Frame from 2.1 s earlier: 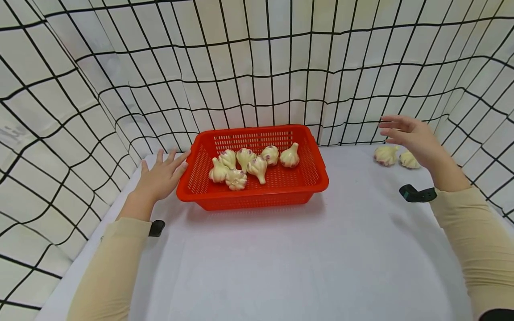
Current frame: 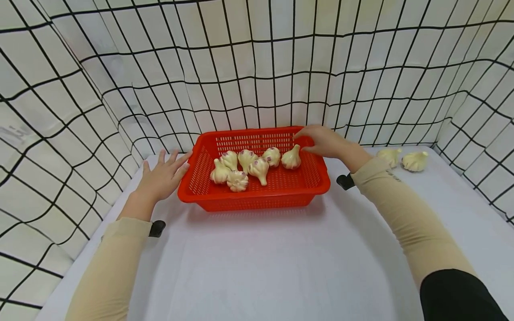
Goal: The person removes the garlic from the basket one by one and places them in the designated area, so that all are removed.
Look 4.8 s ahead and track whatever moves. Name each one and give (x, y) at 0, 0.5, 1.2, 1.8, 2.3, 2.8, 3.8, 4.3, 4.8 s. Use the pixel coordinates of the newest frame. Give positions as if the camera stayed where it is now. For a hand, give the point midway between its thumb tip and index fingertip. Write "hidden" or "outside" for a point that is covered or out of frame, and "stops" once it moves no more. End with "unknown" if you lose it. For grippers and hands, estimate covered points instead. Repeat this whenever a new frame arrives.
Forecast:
white garlic bulb: (291, 159) (291, 160) (290, 162) (291, 168) (290, 169) (289, 170) (288, 166) (288, 161) (294, 156)
right hand: (288, 146) (280, 157) (277, 162) (277, 170) (277, 170) (277, 171) (276, 168) (277, 162) (282, 158)

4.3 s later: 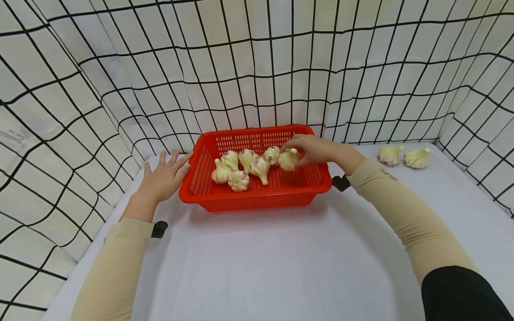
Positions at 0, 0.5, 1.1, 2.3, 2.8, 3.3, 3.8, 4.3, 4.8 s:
white garlic bulb: (288, 160) (295, 155) (309, 150) (347, 141) (370, 143) (389, 145) (411, 146) (436, 148) (449, 155)
right hand: (277, 161) (283, 157) (297, 153) (337, 141) (360, 142) (379, 145) (401, 145) (424, 147) (441, 153)

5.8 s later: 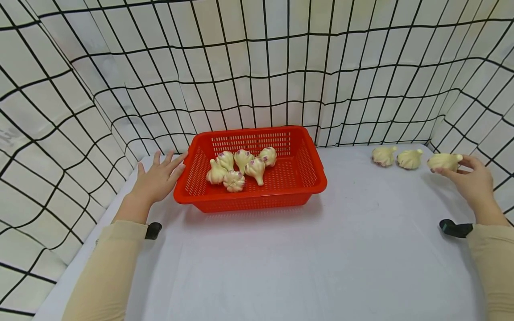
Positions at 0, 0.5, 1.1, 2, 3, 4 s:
right hand: (438, 161) (436, 160) (434, 160) (430, 160) (442, 161) (447, 136)

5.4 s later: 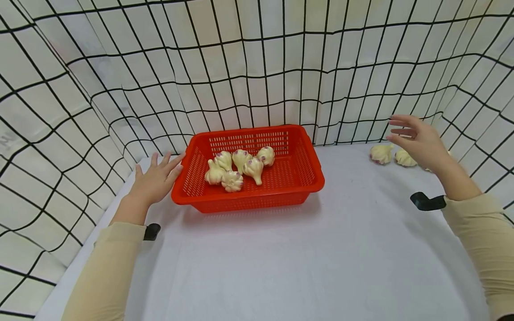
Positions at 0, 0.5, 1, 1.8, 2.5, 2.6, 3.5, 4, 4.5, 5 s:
right hand: (376, 126) (348, 124) (327, 119) (301, 110) (281, 101) (277, 103) (249, 143) (251, 153) (258, 157) (265, 157)

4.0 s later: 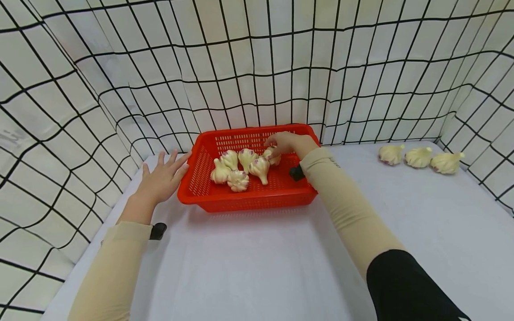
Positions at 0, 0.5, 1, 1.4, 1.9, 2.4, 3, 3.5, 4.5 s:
white garlic bulb: (272, 155) (276, 157) (282, 156) (282, 156) (281, 151) (278, 145) (279, 143) (284, 142) (304, 144)
right hand: (257, 152) (264, 156) (271, 157) (272, 156) (270, 150) (266, 147) (269, 145) (275, 146) (296, 144)

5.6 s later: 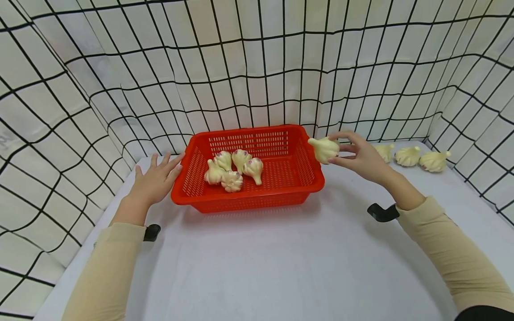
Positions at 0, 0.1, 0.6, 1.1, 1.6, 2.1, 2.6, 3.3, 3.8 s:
white garlic bulb: (325, 150) (329, 151) (346, 155) (363, 159) (373, 161) (384, 164) (390, 168) (390, 172) (392, 173)
right hand: (318, 150) (322, 151) (339, 156) (356, 158) (364, 159) (374, 162) (379, 166) (380, 170) (383, 171)

